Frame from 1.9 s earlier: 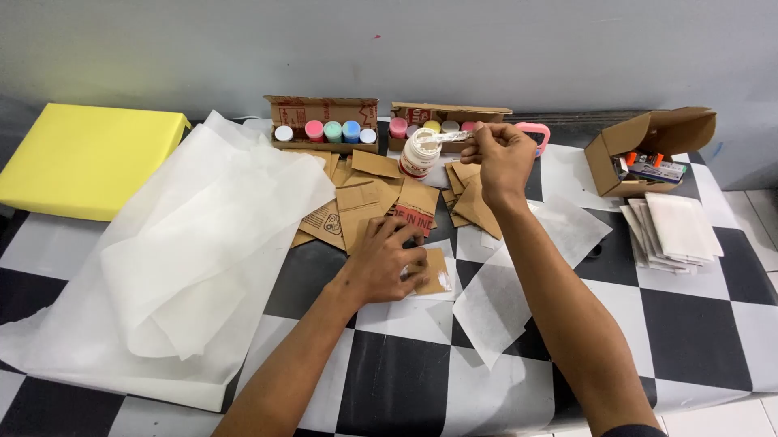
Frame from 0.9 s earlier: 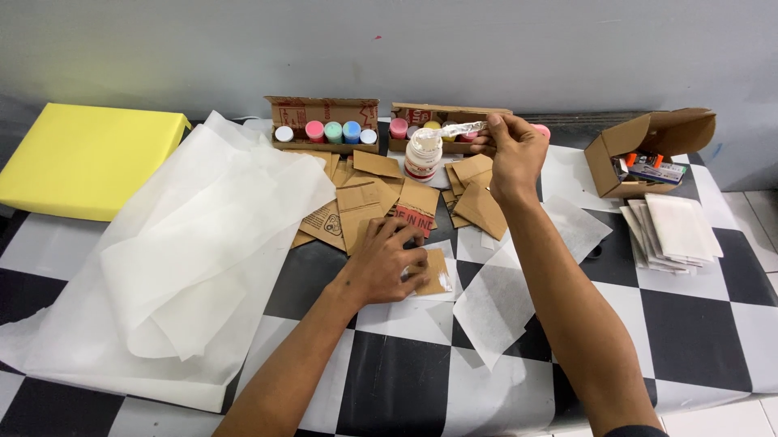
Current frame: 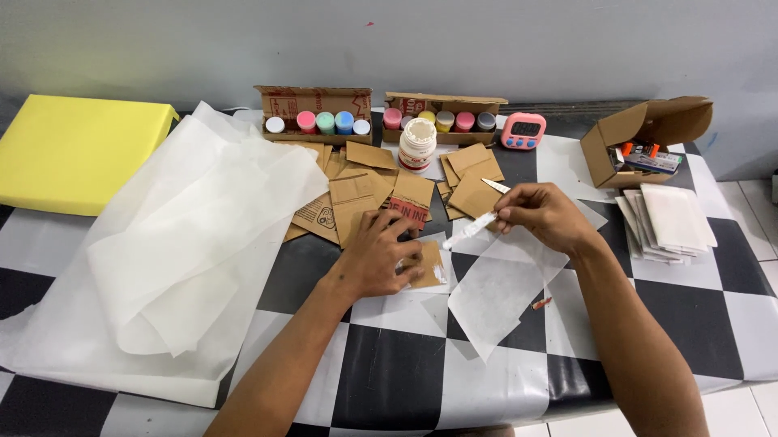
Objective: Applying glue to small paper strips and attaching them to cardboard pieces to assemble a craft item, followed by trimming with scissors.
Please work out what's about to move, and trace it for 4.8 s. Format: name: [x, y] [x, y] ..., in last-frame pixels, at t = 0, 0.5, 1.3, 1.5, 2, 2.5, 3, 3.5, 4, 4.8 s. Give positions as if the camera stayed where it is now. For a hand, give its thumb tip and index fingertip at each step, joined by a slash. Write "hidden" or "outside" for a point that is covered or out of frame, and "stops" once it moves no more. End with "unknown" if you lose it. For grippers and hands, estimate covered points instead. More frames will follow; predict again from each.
glue-coated applicator stick: [472, 229] [460, 231] [467, 225] [472, 219] [481, 206] [491, 205] [492, 199] [478, 230] [474, 224] [480, 204]
white glue jar with red label: [417, 144] [417, 144] [417, 144] [417, 144] [417, 144] [419, 144] [428, 172] [423, 186] stops
left hand: [418, 271]/[415, 256] [419, 272]/[416, 256] [420, 264]/[414, 257] [422, 263]/[422, 246] [413, 214]/[397, 228] [428, 166]/[400, 120] [436, 193]/[413, 150] [421, 194]/[414, 185] [419, 200]/[427, 191] [427, 201]/[431, 188]
right hand: [498, 215]/[492, 208] [491, 220]/[484, 214] [495, 215]/[489, 207] [499, 207]/[494, 194] [511, 198]/[507, 185] [523, 186]/[516, 185] [534, 195]/[533, 191] [507, 244]/[514, 247] [485, 231]/[485, 239] [504, 203]/[501, 201]

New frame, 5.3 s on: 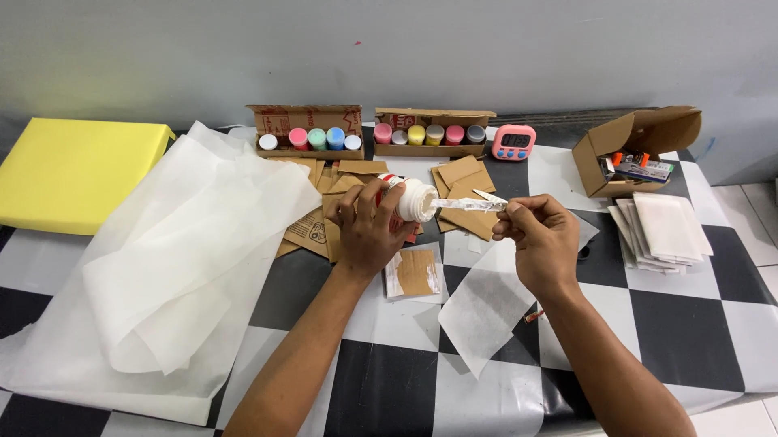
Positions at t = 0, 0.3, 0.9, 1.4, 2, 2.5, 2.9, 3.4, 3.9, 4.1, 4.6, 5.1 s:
glue-coated applicator stick: [469, 205] [480, 197] [490, 184] [487, 184] [472, 225] [434, 242] [432, 243] [459, 246] [456, 256] [455, 240] [455, 246] [452, 253]
white glue jar with red label: [406, 199] [402, 197] [411, 159] [416, 162] stops
left hand: [414, 214]/[402, 189] [417, 210]/[388, 180] [420, 176]/[397, 139] [419, 179]/[399, 147] [410, 281]/[408, 273] [408, 279]/[402, 277] stops
right hand: [510, 205]/[508, 203] [521, 199]/[519, 197] [529, 187]/[529, 186] [527, 187]/[527, 185] [502, 208]/[500, 205] [465, 227]/[462, 224] [463, 229]/[461, 226] [485, 232]/[482, 229] [479, 242]/[474, 241] [483, 229]/[477, 230] [480, 231]/[475, 232] [474, 238]/[471, 240]

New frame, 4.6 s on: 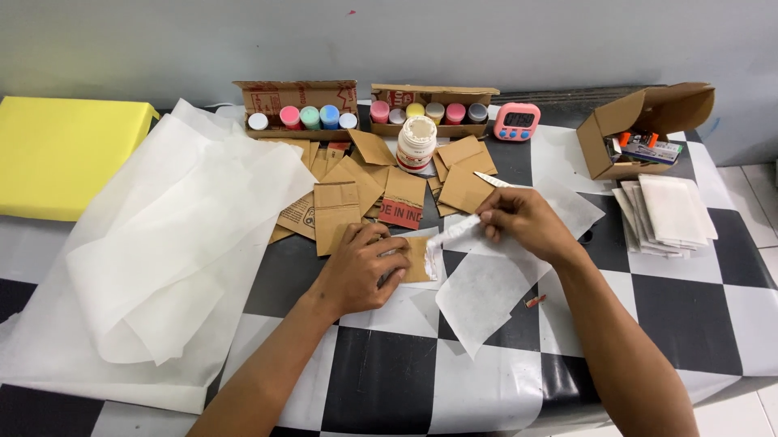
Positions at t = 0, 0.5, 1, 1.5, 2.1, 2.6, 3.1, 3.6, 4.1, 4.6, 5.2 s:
glue-coated applicator stick: [456, 231] [453, 238] [457, 224] [456, 231] [454, 225] [453, 251] [461, 210] [441, 118] [428, 128] stops
right hand: [482, 216]/[477, 217] [476, 223]/[472, 225] [485, 210]/[480, 212] [484, 216]/[477, 218] [485, 213]/[478, 212] [476, 230]/[470, 234] [495, 200]/[486, 195] [468, 104]/[459, 104] [449, 214]/[448, 214] [440, 236]/[439, 236] [445, 249]/[446, 244]

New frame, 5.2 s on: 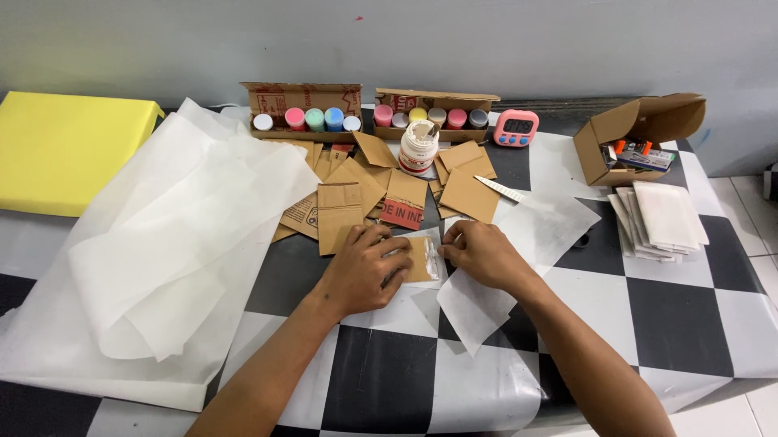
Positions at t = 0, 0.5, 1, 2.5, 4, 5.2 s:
left hand: [404, 270]/[408, 265] [397, 268]/[408, 263] [394, 269]/[409, 264] [396, 269]/[411, 264] [401, 271]/[408, 252] [407, 279]/[391, 260]
right hand: [446, 250]/[447, 245] [445, 239]/[443, 239] [439, 236]/[437, 229] [437, 263]/[436, 257] [434, 282]/[442, 261] [430, 273]/[438, 259]

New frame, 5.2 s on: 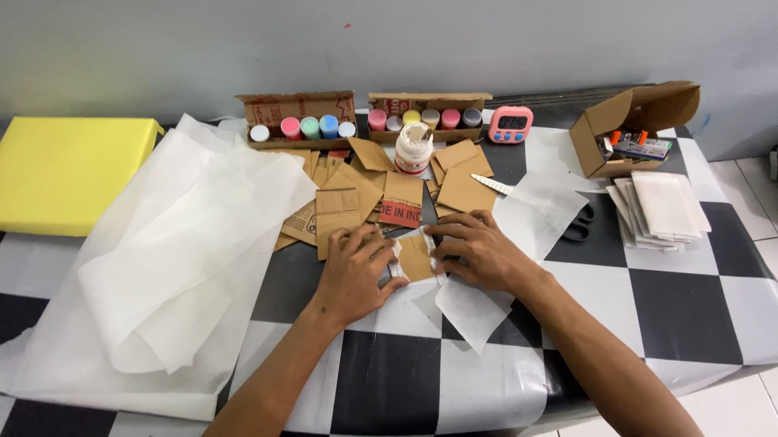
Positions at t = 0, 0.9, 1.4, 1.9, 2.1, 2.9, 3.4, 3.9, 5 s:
cardboard square covered with white paper: [415, 257] [414, 257] [413, 258] [417, 251] [415, 254] [397, 254] [388, 243] [380, 239] [372, 232]
black-handled scissors: [512, 192] [512, 192] [512, 192] [512, 192] [512, 192] [512, 192] [512, 192] [511, 191] [553, 177]
left hand: [407, 281]/[391, 263] [405, 283]/[396, 256] [378, 266]/[390, 249] [395, 256]/[401, 254] [395, 253]/[407, 256] [384, 245]/[394, 244] [364, 233]/[366, 235] [369, 241]/[370, 223] [359, 233]/[366, 224]
right hand: [429, 274]/[437, 260] [432, 269]/[440, 256] [431, 272]/[434, 251] [438, 264]/[436, 247] [436, 265]/[434, 247] [438, 251]/[432, 219] [586, 196]/[588, 205] [573, 231]/[566, 190] [596, 186]/[591, 160]

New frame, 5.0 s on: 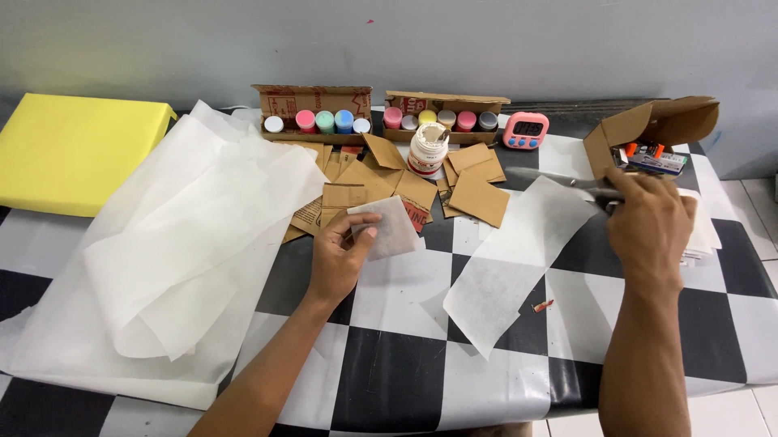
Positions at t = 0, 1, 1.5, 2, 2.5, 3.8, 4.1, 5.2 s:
cardboard square covered with white paper: [385, 228] [336, 199] [365, 213] [370, 215] [371, 214] [377, 220] [378, 221] [373, 226]
black-handled scissors: [571, 183] [430, 259] [430, 263] [430, 260] [429, 259] [425, 254] [425, 254] [443, 245]
left hand: [372, 229]/[379, 220] [324, 207]/[297, 181] [355, 217]/[332, 190] [360, 221]/[338, 193] [361, 221]/[340, 193] [370, 226]/[350, 191] [370, 227]/[350, 194] [366, 232]/[364, 210]
right hand: [612, 195]/[608, 169] [439, 294]/[436, 292] [427, 296]/[428, 285] [426, 293]/[426, 284] [425, 289]/[424, 282] [421, 293]/[424, 286] [422, 292]/[426, 286] [433, 274]/[430, 258]

